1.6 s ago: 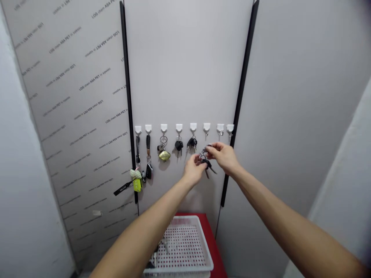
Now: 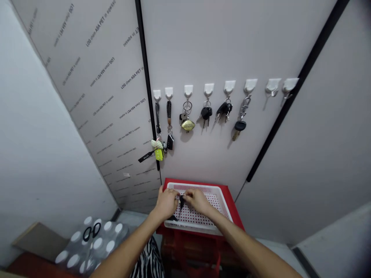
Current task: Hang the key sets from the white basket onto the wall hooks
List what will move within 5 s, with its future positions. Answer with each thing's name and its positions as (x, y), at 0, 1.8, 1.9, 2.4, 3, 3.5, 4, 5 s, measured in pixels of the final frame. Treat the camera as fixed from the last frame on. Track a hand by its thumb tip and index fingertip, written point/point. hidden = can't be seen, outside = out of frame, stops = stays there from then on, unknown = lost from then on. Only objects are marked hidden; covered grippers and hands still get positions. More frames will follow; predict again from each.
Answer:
key set with neon yellow tag and black strap: (158, 148) (158, 148) (158, 148) (158, 148) (158, 148) (158, 148) (158, 148) (157, 137)
bunch of black-headed keys on ring: (181, 201) (263, 112) stops
key set with round black fob: hidden (174, 205) (174, 205) (172, 205) (213, 172) (291, 105) (282, 112) (282, 112)
left hand: (178, 199)/(181, 196) (219, 159)/(221, 149) (182, 178)/(186, 174) (166, 194)/(171, 190) (212, 173)/(214, 167) (293, 116)/(296, 105) (251, 151)/(249, 140) (164, 119)/(151, 109)
right hand: (184, 196)/(184, 200) (270, 124)/(269, 115) (217, 173)/(212, 168) (178, 198)/(174, 200) (216, 163)/(216, 165) (309, 89)/(306, 89) (305, 115)/(298, 111) (189, 122)/(192, 109)

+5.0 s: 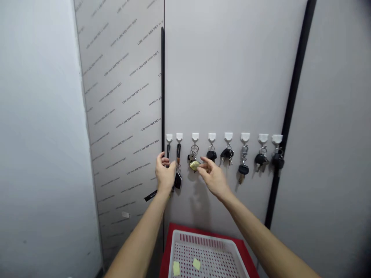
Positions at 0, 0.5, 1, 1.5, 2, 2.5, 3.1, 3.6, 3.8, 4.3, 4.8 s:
key set with neon yellow tag and black strap: (167, 176) (173, 177) (159, 166) (195, 228) (196, 234) (198, 245) stops
black car fob with braided leather strap: (178, 169) (174, 153) (159, 151) (203, 223) hidden hidden hidden hidden hidden hidden hidden
key set with gold ornament: (194, 162) (198, 153) (187, 190) hidden hidden hidden hidden hidden hidden hidden hidden
bunch of black-headed keys: (212, 155) (212, 155) (212, 155) (212, 155) (212, 154) (212, 165) hidden hidden hidden hidden hidden
bunch of black and silver keys: (227, 154) (227, 154) (227, 154) (227, 154) (230, 152) (218, 166) hidden hidden hidden hidden hidden
key set with silver carabiner clip: (243, 167) (243, 167) (243, 167) (243, 167) (243, 167) (243, 167) (246, 165) (245, 162) (250, 164) (256, 158) (203, 250)
bunch of black-headed keys on ring: (261, 160) (261, 160) (261, 160) (261, 160) (261, 160) (261, 160) (261, 157) (257, 150) (238, 210) hidden hidden
key set with round black fob: (278, 161) (278, 161) (278, 161) (278, 161) (278, 161) (278, 161) (278, 161) (278, 161) (278, 161) (275, 158) (282, 153)
left hand: (177, 161)/(166, 152) (171, 146)/(172, 144) (159, 143)/(156, 141) (199, 241)/(199, 234) (216, 159)/(213, 154) (216, 170)/(220, 171) (251, 172)/(241, 163) (251, 160)/(244, 159) (251, 161)/(250, 162) (264, 148)/(264, 152) (200, 254)/(204, 247)
right hand: (199, 167)/(201, 155) (201, 142)/(199, 149) (195, 180)/(197, 186) (217, 219)/(214, 224) (235, 152)/(233, 152) (224, 166)/(220, 168) (269, 159)/(272, 150) (273, 141)/(266, 139) (254, 202)/(245, 200) (285, 158)/(285, 155) (286, 147)/(285, 152)

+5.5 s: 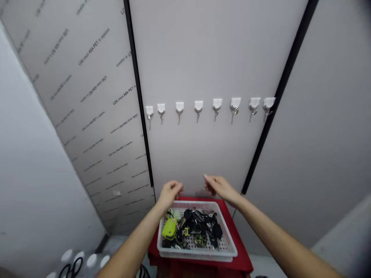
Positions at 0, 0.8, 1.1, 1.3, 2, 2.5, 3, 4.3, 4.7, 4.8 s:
key set with neon yellow tag and black strap: (170, 226) (170, 226) (171, 224) (173, 223) (178, 215) (184, 208) (184, 209) hidden (177, 174) (168, 162)
left hand: (182, 184)/(183, 191) (185, 156)/(188, 177) (175, 227)/(174, 219) (174, 239)/(175, 217) (171, 218)/(176, 199) (176, 214)/(180, 198) (183, 193)/(184, 196) unknown
right hand: (204, 178)/(207, 191) (201, 156)/(202, 178) (184, 220)/(183, 212) (185, 223)/(181, 217) (186, 223)/(182, 214) (193, 194)/(194, 202) (191, 200)/(187, 200) unknown

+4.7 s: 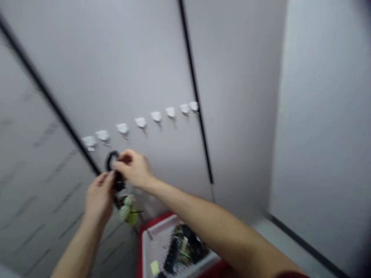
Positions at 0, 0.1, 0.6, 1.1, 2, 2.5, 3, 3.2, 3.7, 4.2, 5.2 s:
key set with neon yellow tag and black strap: (125, 202) (114, 193) (99, 195) (109, 198) (113, 191) stops
black car fob with braided leather strap: hidden hidden hidden hidden (162, 245) (150, 227) (145, 212) (145, 211) (149, 212) (104, 179) (111, 175)
left hand: (108, 169)/(110, 170) (99, 162)/(103, 164) (73, 159)/(80, 164) (89, 168)/(91, 171) (163, 255)/(163, 237) (141, 229)/(140, 224) (124, 222)/(124, 217) (125, 227)/(125, 220) (147, 210)/(150, 203) (100, 165)/(107, 165) (159, 243)/(161, 232)
right hand: (112, 163)/(114, 161) (101, 153)/(104, 153) (79, 150)/(82, 151) (90, 161)/(92, 163) (173, 242)/(171, 239) (178, 232)/(174, 226) (158, 228)/(155, 229) (163, 211)/(162, 210) (141, 201)/(144, 197) (91, 155)/(99, 151) (172, 233)/(170, 231)

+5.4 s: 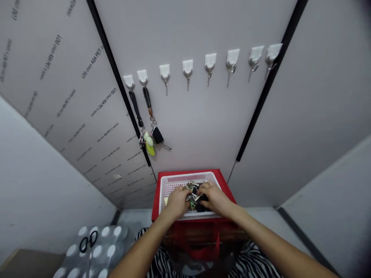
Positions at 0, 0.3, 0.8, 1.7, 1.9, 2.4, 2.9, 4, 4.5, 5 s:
key set with gold ornament: (192, 201) (192, 201) (184, 199) (188, 186) (190, 182) (175, 158) (170, 104) (169, 109) stops
key set with silver carabiner clip: hidden hidden hidden hidden hidden hidden hidden hidden (190, 187) (188, 157)
left hand: (189, 204)/(192, 195) (182, 201)/(183, 191) (178, 191)/(181, 192) (184, 193)/(185, 185) (181, 184)/(182, 180) (171, 134)/(172, 134) (159, 85)/(159, 83) (190, 188)/(191, 188) (182, 189)/(184, 183) (190, 152)/(192, 154)
right hand: (202, 203)/(197, 197) (196, 208)/(194, 201) (191, 213)/(189, 201) (185, 176)/(188, 175) (187, 170)/(189, 169) (174, 137)/(175, 142) (168, 82)/(168, 86) (202, 196)/(197, 187) (197, 185)/(194, 183) (187, 144)/(187, 142)

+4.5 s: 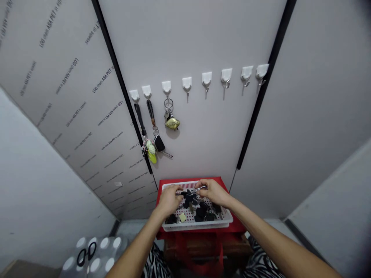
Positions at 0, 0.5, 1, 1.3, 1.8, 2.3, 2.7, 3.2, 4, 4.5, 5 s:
bunch of black and silver keys: hidden hidden hidden hidden hidden (187, 197) (190, 189) (202, 153) (206, 104) stops
key set with silver carabiner clip: (191, 195) (188, 165) (188, 112) (188, 119) stops
left hand: (183, 196)/(185, 191) (190, 159)/(192, 161) (188, 109)/(190, 114) (191, 134)/(190, 133) (190, 207)/(192, 198) (184, 198)/(186, 195) (192, 188)/(191, 186) (197, 151)/(199, 149) (204, 112)/(200, 111) (199, 216)/(200, 206) (200, 213)/(200, 205)
right hand: (197, 192)/(195, 190) (187, 151)/(187, 149) (185, 97)/(191, 92) (191, 112)/(194, 107) (203, 208)/(201, 204) (199, 196)/(195, 191) (194, 189)/(190, 184) (203, 143)/(204, 145) (217, 93)/(211, 92) (210, 218)/(205, 209) (207, 213)/(203, 207)

